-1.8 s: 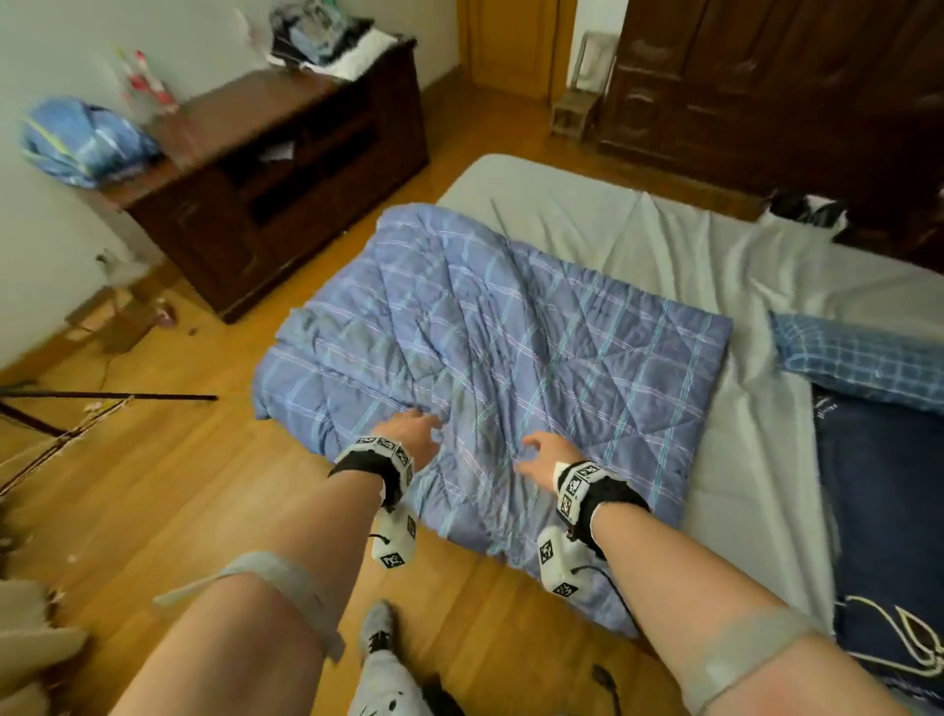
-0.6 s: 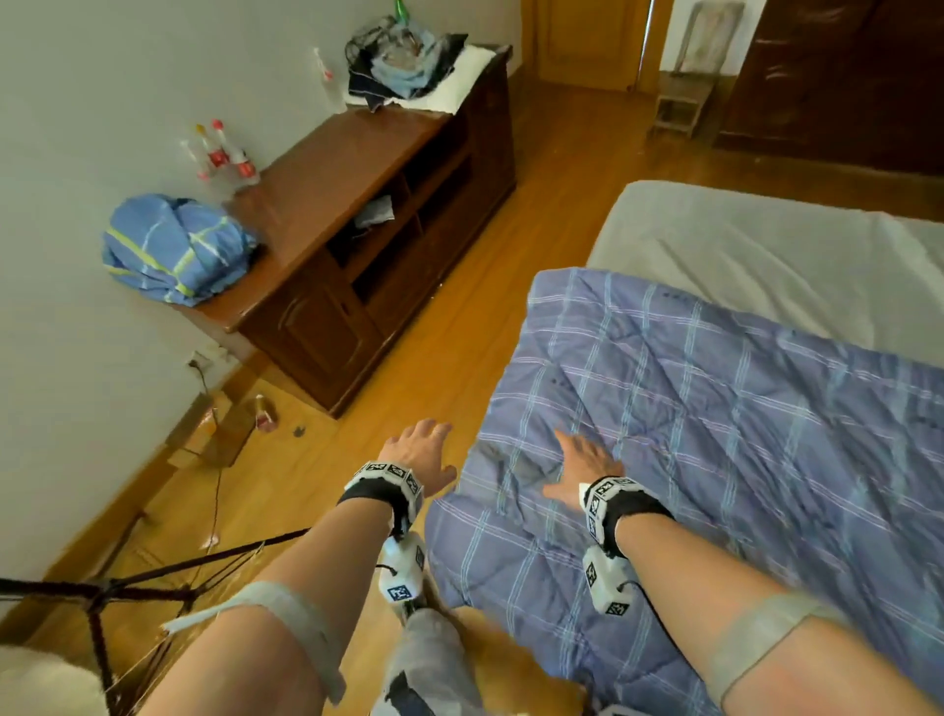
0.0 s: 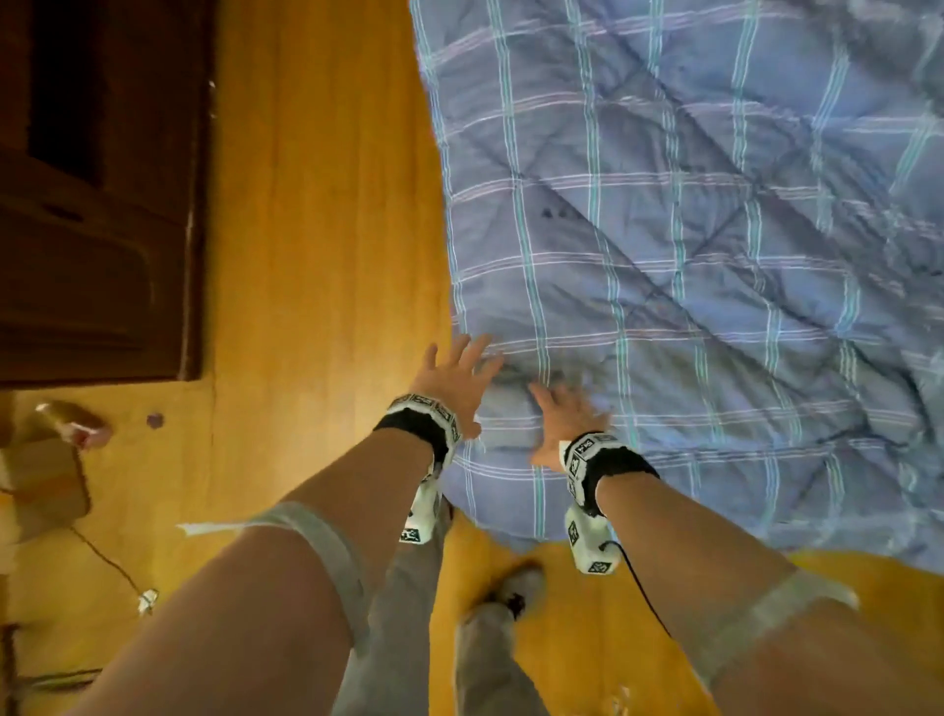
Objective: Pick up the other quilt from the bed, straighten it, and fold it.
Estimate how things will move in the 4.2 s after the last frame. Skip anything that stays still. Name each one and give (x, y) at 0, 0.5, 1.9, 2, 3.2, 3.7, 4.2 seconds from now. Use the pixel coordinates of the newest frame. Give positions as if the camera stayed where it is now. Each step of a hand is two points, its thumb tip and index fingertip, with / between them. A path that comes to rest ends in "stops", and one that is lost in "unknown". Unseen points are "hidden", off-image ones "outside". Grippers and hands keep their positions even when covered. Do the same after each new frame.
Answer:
purple-blue plaid quilt: (723, 236) (726, 304) (776, 243) (776, 243) (776, 243) (776, 243) (809, 297)
left hand: (476, 429)/(495, 352) (513, 409)/(509, 399) outside outside outside (889, 570)/(895, 508) outside/(936, 550)
right hand: (525, 461)/(533, 382) (572, 415)/(559, 389) outside outside outside outside outside

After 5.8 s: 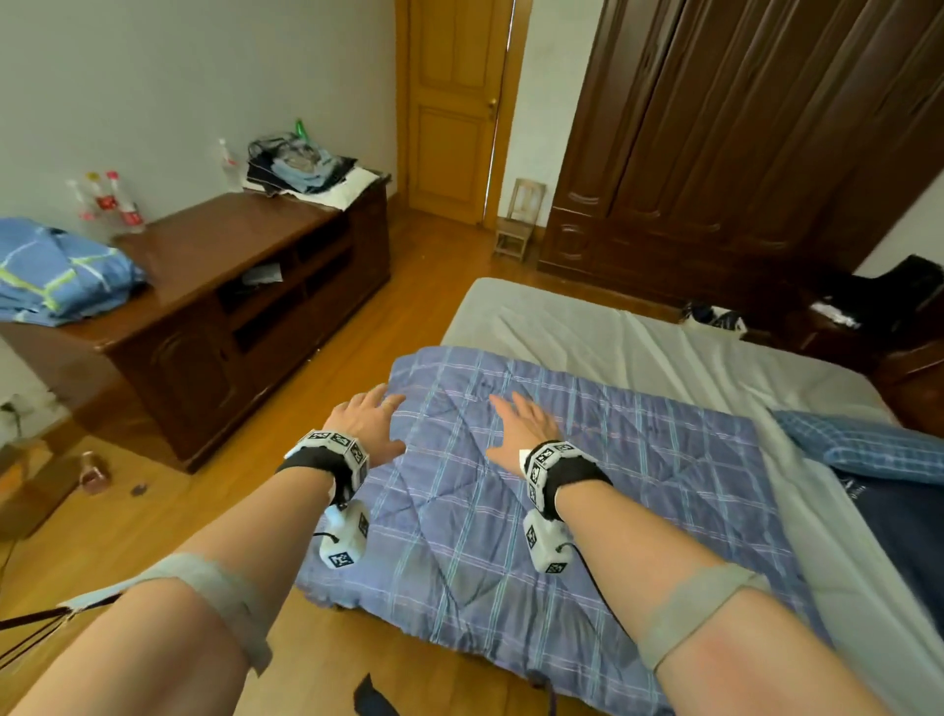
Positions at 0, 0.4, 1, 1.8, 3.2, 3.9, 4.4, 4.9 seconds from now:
purple-blue plaid quilt: (575, 487) (575, 487) (575, 487) (575, 487) (564, 462) (607, 492) (580, 499) (615, 494)
left hand: (399, 455)/(398, 402) (295, 395)/(299, 353) (308, 312)/(316, 289) (401, 333)/(411, 326) (281, 380)/(299, 385) (338, 502)/(376, 459) (416, 662)/(414, 630) (588, 446)/(583, 441)

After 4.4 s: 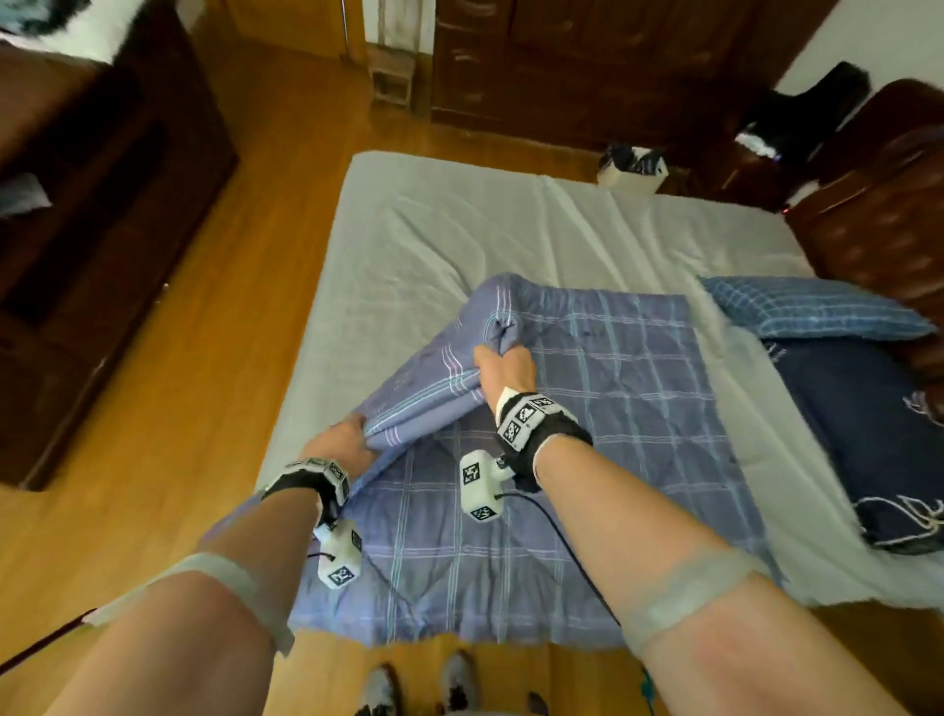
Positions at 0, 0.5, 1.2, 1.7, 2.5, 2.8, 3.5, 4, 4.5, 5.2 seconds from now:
purple-blue plaid quilt: (531, 465) (574, 465) (586, 460) (587, 448) (637, 422) (627, 434) (627, 434) (627, 434) (627, 434) (639, 429)
left hand: outside (541, 442)/(534, 433) (659, 436)/(649, 379) (666, 416)/(664, 367) (769, 356)/(744, 334) (756, 376)/(730, 352) (729, 575)/(684, 564) (810, 519)/(763, 488) (833, 574)/(775, 552) (837, 575)/(827, 581)
right hand: (480, 353)/(487, 364) (630, 332)/(626, 350) (668, 366)/(668, 332) (676, 351)/(670, 322) (820, 361)/(817, 328) (737, 347)/(719, 315) (733, 529)/(692, 489) (832, 497)/(813, 450) (830, 566)/(827, 543) (837, 627)/(823, 624)

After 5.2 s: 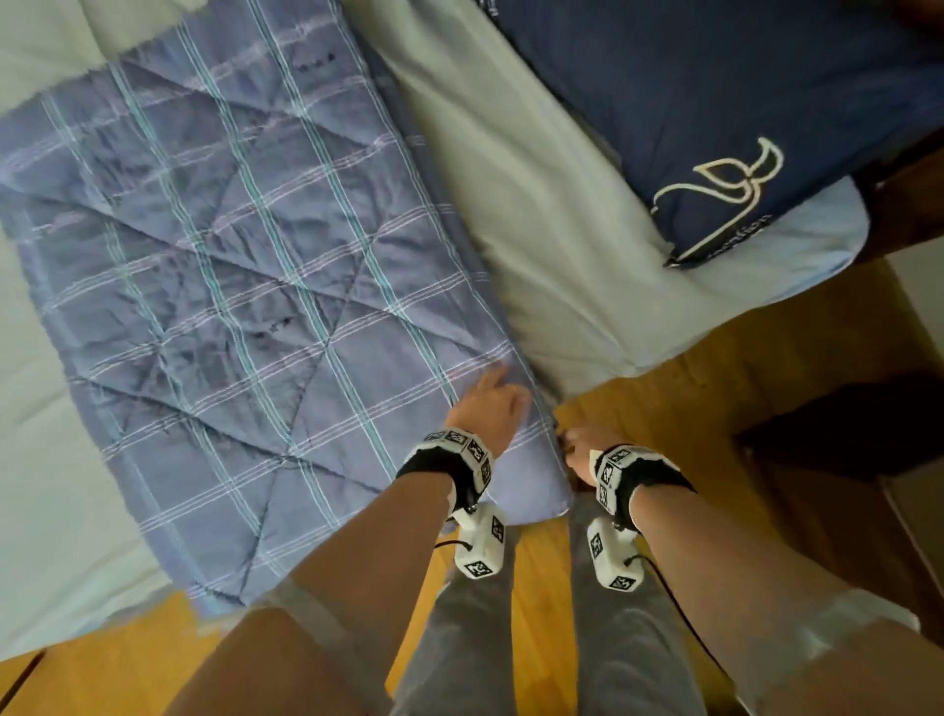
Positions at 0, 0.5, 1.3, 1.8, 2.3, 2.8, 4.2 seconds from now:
purple-blue plaid quilt: (265, 295) (298, 324) (298, 324) (303, 338) (280, 307) (228, 250) (198, 189)
left hand: (522, 397)/(526, 403) (417, 483)/(402, 446) (200, 570)/(173, 569) (202, 601)/(214, 577) outside outside outside
right hand: (566, 446)/(564, 440) (479, 484)/(495, 431) outside/(232, 636) outside/(216, 677) (151, 669)/(180, 517) (89, 416)/(84, 381) outside

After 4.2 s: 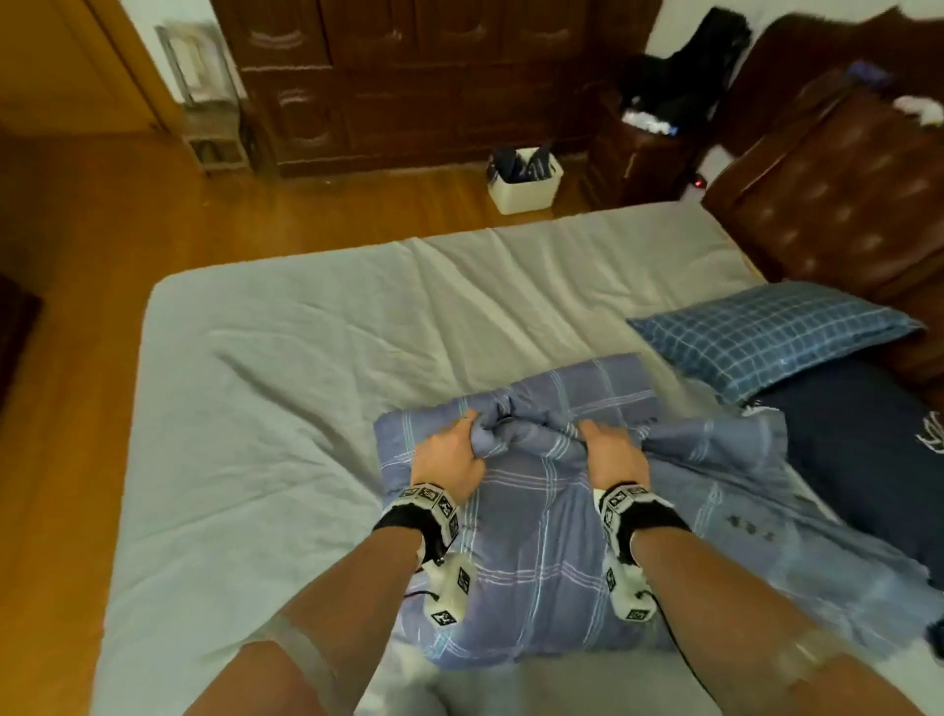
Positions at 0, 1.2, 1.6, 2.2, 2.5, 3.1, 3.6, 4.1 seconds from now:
purple-blue plaid quilt: (575, 509) (535, 483) (530, 480) (574, 453) (600, 404) (549, 441) (560, 447) (548, 461)
left hand: (470, 455)/(477, 407) (340, 560)/(332, 509) (347, 603)/(338, 547) (680, 379)/(601, 358) unknown
right hand: (696, 699)/(671, 667) (583, 501)/(599, 445) (563, 421)/(570, 375) (628, 411)/(599, 376) (624, 322)/(601, 291) (586, 362)/(574, 336) (602, 348)/(588, 335) (532, 394)/(517, 359)

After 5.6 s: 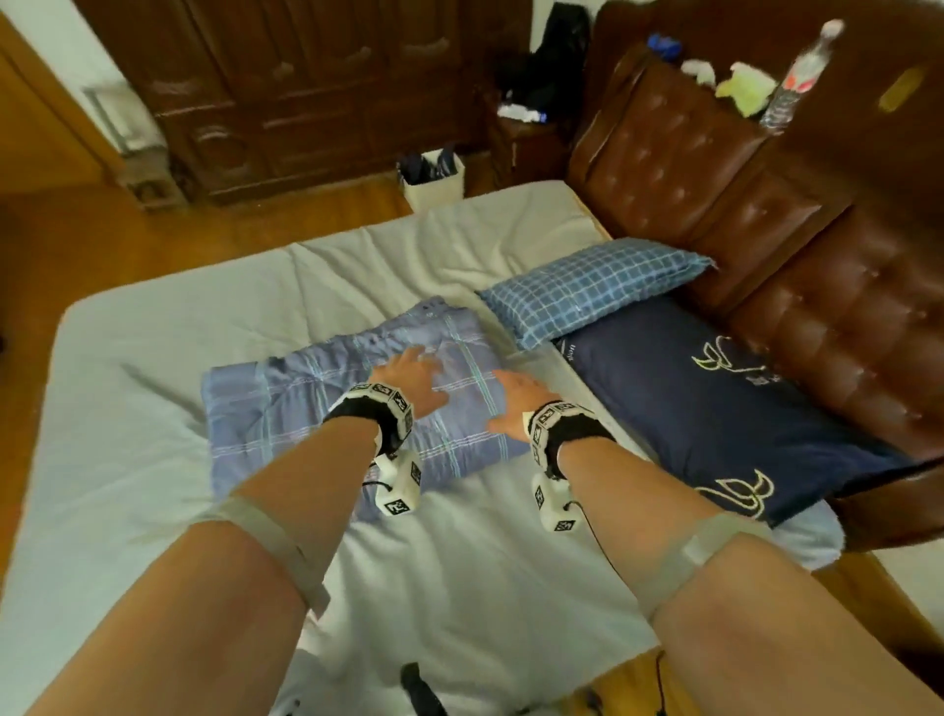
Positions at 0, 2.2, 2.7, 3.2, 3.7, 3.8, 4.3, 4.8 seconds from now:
purple-blue plaid quilt: (361, 406) (395, 565) (461, 635) (462, 600) (473, 573) (472, 567) (463, 565) (462, 561)
right hand: (460, 426)/(476, 359) (364, 687)/(447, 639) unknown

